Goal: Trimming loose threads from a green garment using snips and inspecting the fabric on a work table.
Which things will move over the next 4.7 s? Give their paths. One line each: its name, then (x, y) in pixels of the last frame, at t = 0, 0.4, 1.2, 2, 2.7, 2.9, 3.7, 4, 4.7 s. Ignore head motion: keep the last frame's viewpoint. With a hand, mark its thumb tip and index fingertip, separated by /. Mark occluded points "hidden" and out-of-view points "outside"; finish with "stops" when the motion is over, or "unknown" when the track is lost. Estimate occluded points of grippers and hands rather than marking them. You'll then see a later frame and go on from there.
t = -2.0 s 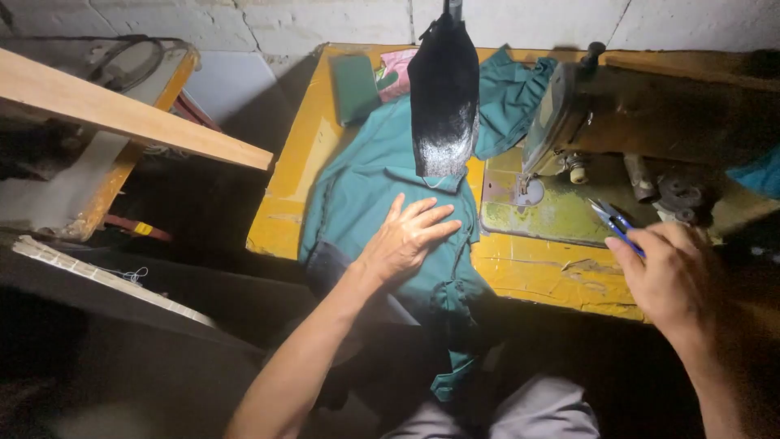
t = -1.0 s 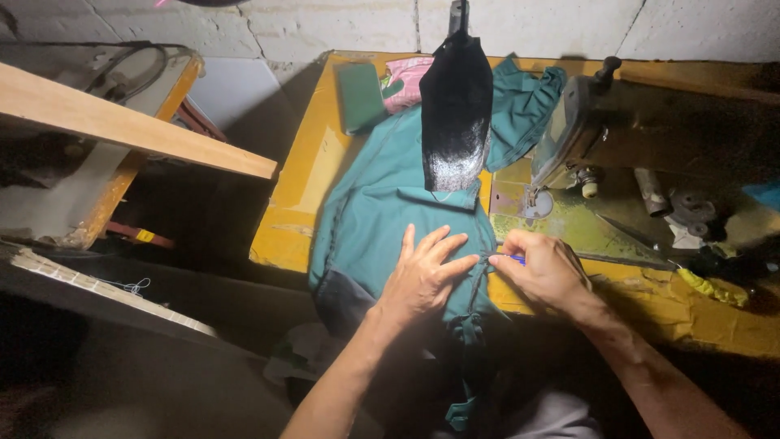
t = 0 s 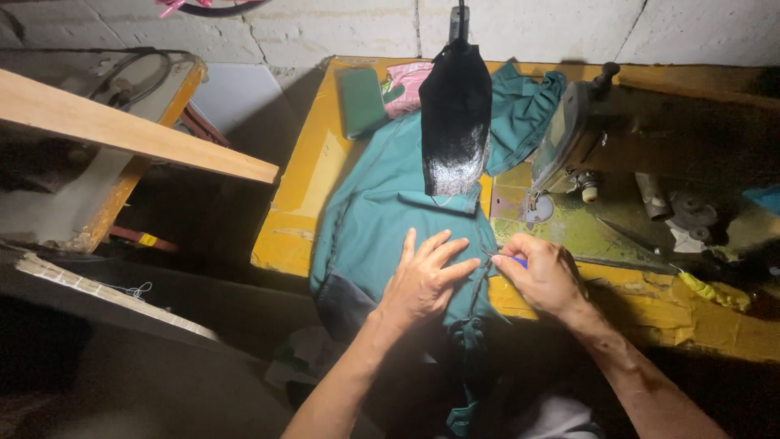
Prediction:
green trousers: (405, 222) (403, 223) (396, 232) (482, 272) (461, 318) (462, 320) (448, 340) (448, 338) (442, 335)
blue thread snips: (514, 260) (546, 250) (494, 250) (543, 331) hidden hidden hidden (530, 284) (488, 254)
left hand: (455, 277)/(478, 264) (474, 240)/(495, 225) (457, 240)/(463, 240) (467, 262)/(467, 272) (448, 313)/(440, 301) (468, 249)/(458, 216) (475, 244)/(465, 244) (461, 233)/(461, 240) (460, 228)/(457, 234)
right hand: (497, 261)/(503, 262) (530, 257)/(538, 251) (498, 260)/(495, 247) (516, 326)/(520, 290) (642, 384)/(611, 372) outside/(735, 388) outside (522, 299)/(518, 279) (484, 260)/(483, 247)

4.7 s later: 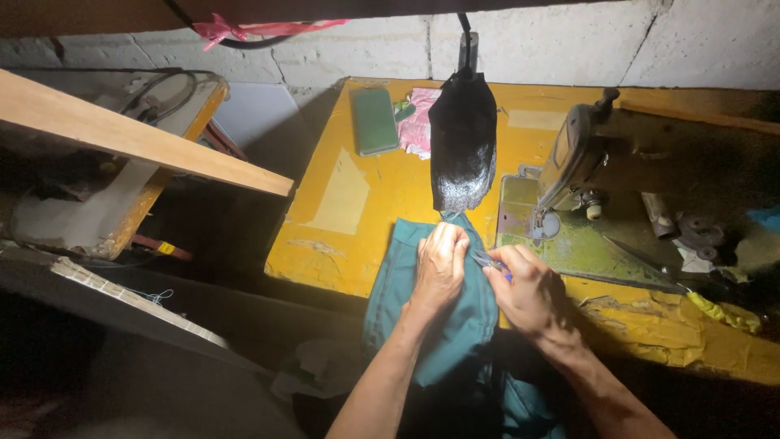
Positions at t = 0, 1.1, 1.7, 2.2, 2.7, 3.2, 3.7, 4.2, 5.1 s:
green trousers: (448, 344) (429, 339) (434, 347) (431, 346) (428, 342) (424, 348) (416, 354) (415, 329) (427, 320)
blue thread snips: (494, 265) (556, 258) (500, 253) (535, 258) (485, 239) (643, 278) (639, 268) stops
left hand: (467, 240)/(464, 246) (495, 281)/(474, 260) (457, 278)/(469, 253) (444, 269)/(457, 250) (448, 260)/(456, 249) (440, 258)/(454, 255) (411, 242)/(414, 241) (355, 199)/(361, 199) (406, 258)/(395, 235)
right hand: (490, 271)/(489, 259) (552, 261)/(555, 258) (472, 253)/(477, 244) (505, 247)/(503, 268) (459, 244)/(455, 239) (624, 287)/(636, 286) (452, 396)/(455, 358) (476, 399)/(469, 386) (527, 395)/(518, 396)

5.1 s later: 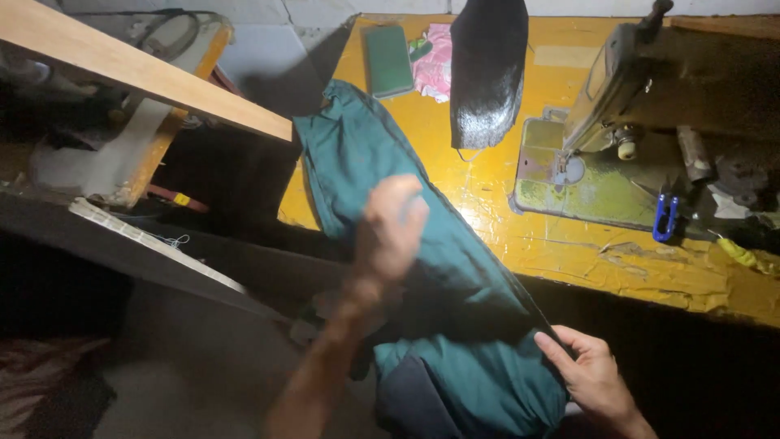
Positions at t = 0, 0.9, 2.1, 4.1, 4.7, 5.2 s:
green trousers: (439, 268) (444, 246) (466, 255) hidden hidden (429, 244)
left hand: (419, 202)/(407, 178) (447, 215)/(438, 187) (476, 257)/(482, 281) outside unknown
right hand: (538, 340)/(528, 341) (532, 352)/(539, 365) (537, 348)/(545, 334) unknown

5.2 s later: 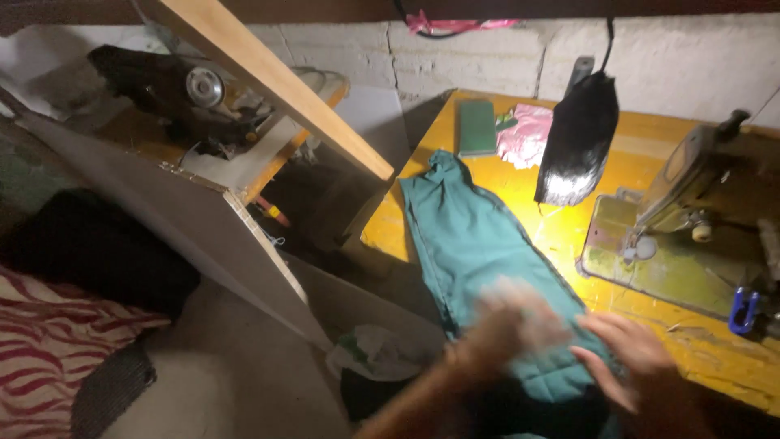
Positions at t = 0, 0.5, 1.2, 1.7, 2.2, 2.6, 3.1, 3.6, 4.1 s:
green trousers: (494, 274) (521, 295) (544, 300) (529, 308) (541, 331) (549, 346) (540, 324) (524, 319) (530, 345)
left hand: (545, 325)/(553, 319) (520, 301)/(507, 306) (547, 256)/(552, 255) (524, 252)/(522, 252) (538, 272)/(533, 261) (560, 273)/(554, 273) (570, 277)/(570, 277) (540, 235)/(542, 237) (499, 293)/(500, 270)
right hand: (574, 361)/(580, 320) (567, 301)/(582, 274) (569, 258)/(556, 242) (576, 274)/(570, 272) (584, 290)/(581, 282) (557, 260)/(573, 274) (583, 258)/(571, 274) (571, 266)/(570, 269) outside

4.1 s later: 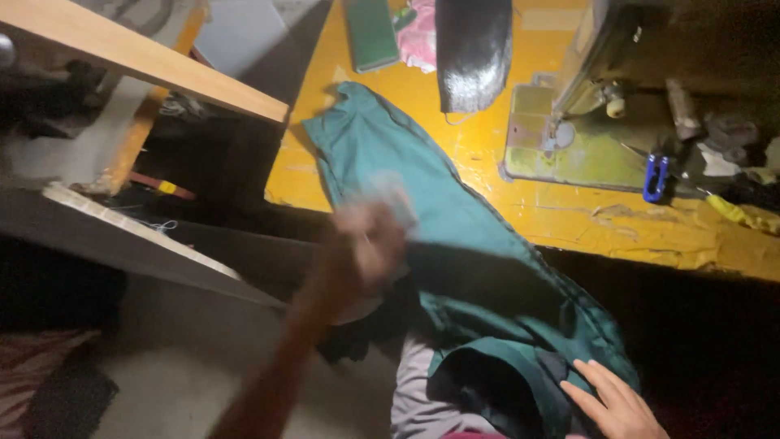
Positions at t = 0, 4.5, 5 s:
green trousers: (469, 262) (465, 246) (456, 251)
left hand: (411, 236)/(404, 211) (404, 328)/(399, 307) (390, 231)/(390, 224)

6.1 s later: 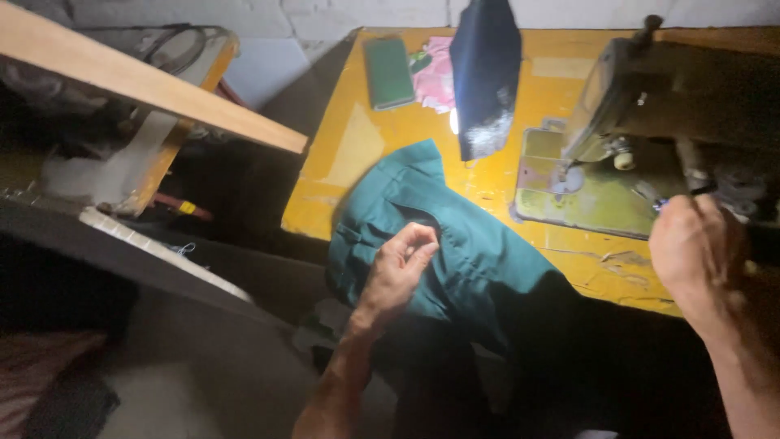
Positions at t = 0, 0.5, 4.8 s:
green trousers: (469, 274) (428, 274) (441, 207)
blue thread snips: (658, 204) (466, 248) (694, 185)
left hand: (435, 244)/(437, 244) (428, 245)/(430, 246) (375, 257)/(366, 260)
right hand: (669, 211)/(670, 223) (471, 254)/(469, 242) (730, 414)/(721, 408)

